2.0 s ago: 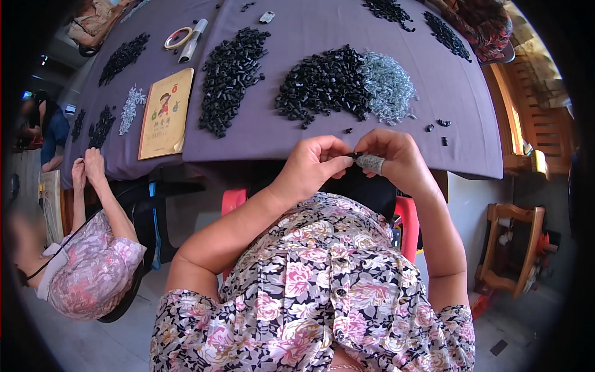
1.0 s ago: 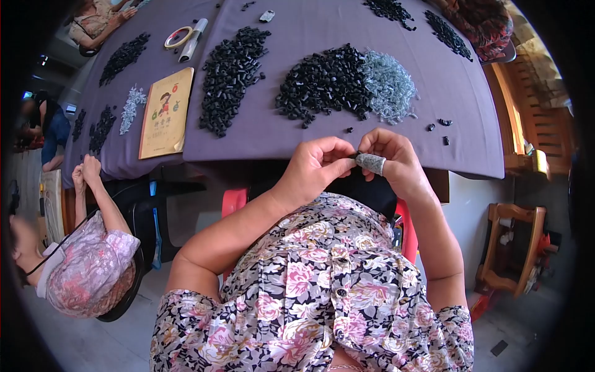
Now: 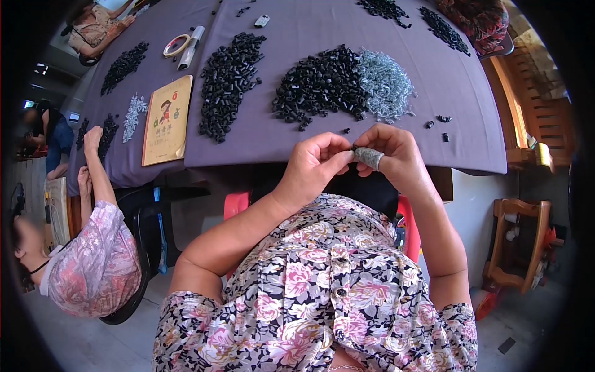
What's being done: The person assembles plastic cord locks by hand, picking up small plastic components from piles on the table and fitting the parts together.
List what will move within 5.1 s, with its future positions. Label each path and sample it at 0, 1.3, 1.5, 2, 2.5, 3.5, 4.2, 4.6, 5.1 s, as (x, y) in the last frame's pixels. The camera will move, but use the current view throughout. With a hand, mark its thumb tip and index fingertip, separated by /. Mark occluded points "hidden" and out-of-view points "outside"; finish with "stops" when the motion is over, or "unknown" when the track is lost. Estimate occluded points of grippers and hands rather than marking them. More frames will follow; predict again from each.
black plastic cord lock: (354, 149) hidden hidden (433, 110) (441, 93) stops
left hand: (350, 154)/(352, 149) (345, 180)/(350, 188) (354, 178)/(357, 181) (302, 128)/(300, 120) (305, 133)/(305, 128) (303, 130)/(306, 122) (302, 129)/(305, 119) stops
right hand: (360, 152)/(357, 147) (350, 188)/(353, 182) (394, 158)/(401, 149) (434, 126)/(439, 114) (411, 135)/(411, 121) (402, 152)/(389, 124) (395, 138)/(383, 116) (390, 129)/(383, 113) (389, 132)/(379, 110)

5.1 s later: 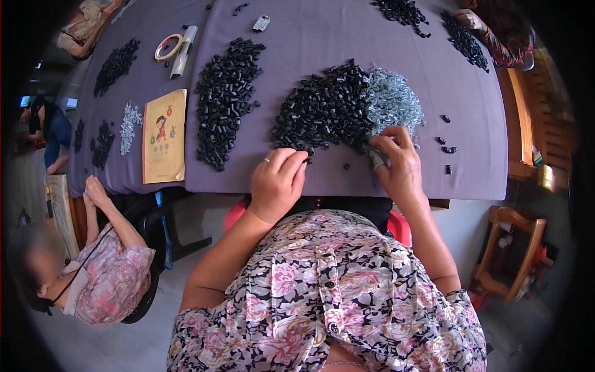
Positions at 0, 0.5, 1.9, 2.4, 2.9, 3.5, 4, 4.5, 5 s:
black plastic cord lock body: (308, 160) (312, 165) (332, 175) (340, 182) (350, 183) (345, 184) (342, 186) (341, 174) (328, 174)
small metal spring: hidden hidden hidden hidden (357, 185) (351, 186) (346, 187) (371, 155) hidden
left hand: (301, 163)/(304, 155) (307, 170)/(310, 160) (330, 177)/(334, 173) (337, 185)/(341, 179) (349, 186)/(352, 180) (339, 190)/(344, 186) (339, 188)/(342, 185) (338, 177)/(341, 173) (327, 178)/(329, 172)
right hand: (384, 166)/(378, 145) (384, 167)/(380, 146) (387, 167)/(380, 154) (386, 160)/(383, 152) (370, 190)/(367, 178) (358, 199)/(348, 185) (358, 196)/(352, 183) (374, 173)/(373, 160) (403, 168)/(396, 150)

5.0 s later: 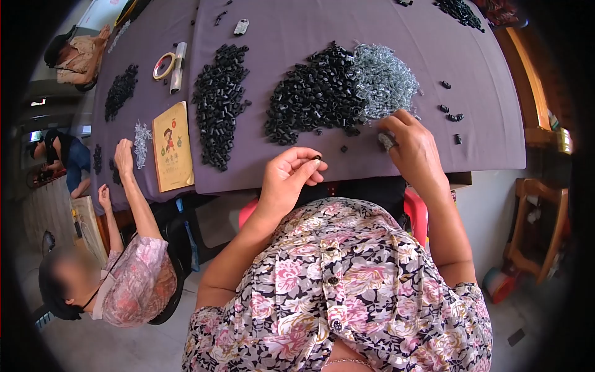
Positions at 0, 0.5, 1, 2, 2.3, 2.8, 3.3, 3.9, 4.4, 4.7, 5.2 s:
black plastic cord lock body: (318, 158) (318, 159) (324, 162) (337, 169) (335, 169) (331, 167) (326, 165) (328, 161) (332, 160) (330, 160) hidden
small metal spring: hidden hidden (364, 121) (339, 167) (337, 169) hidden hidden hidden hidden hidden hidden
black plastic cord lock plunger: hidden hidden hidden hidden hidden (343, 150) (339, 147) (329, 160) (335, 159) (332, 159) hidden
right hand: (398, 143)/(386, 125) (386, 139)/(376, 121) (380, 137)/(371, 117) (359, 173)/(348, 160) (359, 178)/(345, 163) (354, 195)/(338, 178) (356, 160)/(347, 147) (337, 167)/(334, 163) (340, 165)/(339, 161) (338, 169)/(336, 162) (329, 172)/(329, 157)

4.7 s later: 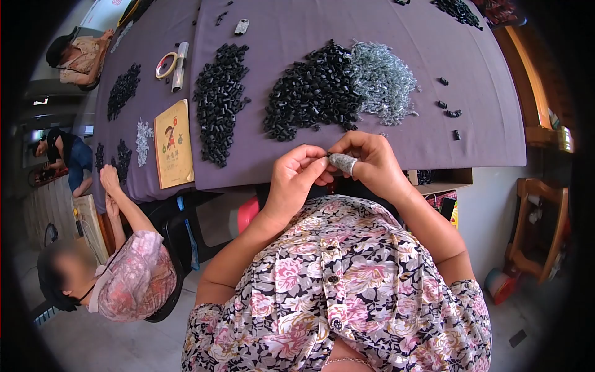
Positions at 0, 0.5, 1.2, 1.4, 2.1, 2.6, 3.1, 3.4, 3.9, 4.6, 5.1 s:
black plastic cord lock body: (328, 155) hidden hidden hidden hidden hidden (471, 103) stops
small metal spring: hidden hidden hidden hidden hidden hidden hidden (385, 131) (368, 146) (404, 125) (353, 159)
left hand: (325, 160)/(329, 155) (311, 150)/(322, 152) (325, 154)/(337, 159) (327, 152)/(338, 159) (335, 154)/(347, 160) (258, 170)/(265, 169) (289, 155)/(286, 150) (294, 155)/(290, 149) (362, 151)/(363, 139) (357, 97)/(358, 85) (256, 161)/(254, 153)
right hand: (335, 162)/(334, 155) (327, 167)/(327, 151) (327, 176)/(329, 153) (331, 174)/(333, 154) (343, 179)/(342, 152) (441, 128)/(446, 113) (401, 153)/(397, 134) (400, 146)/(393, 129) (373, 152)/(372, 149) (410, 136)/(414, 130) (363, 165)/(364, 156)

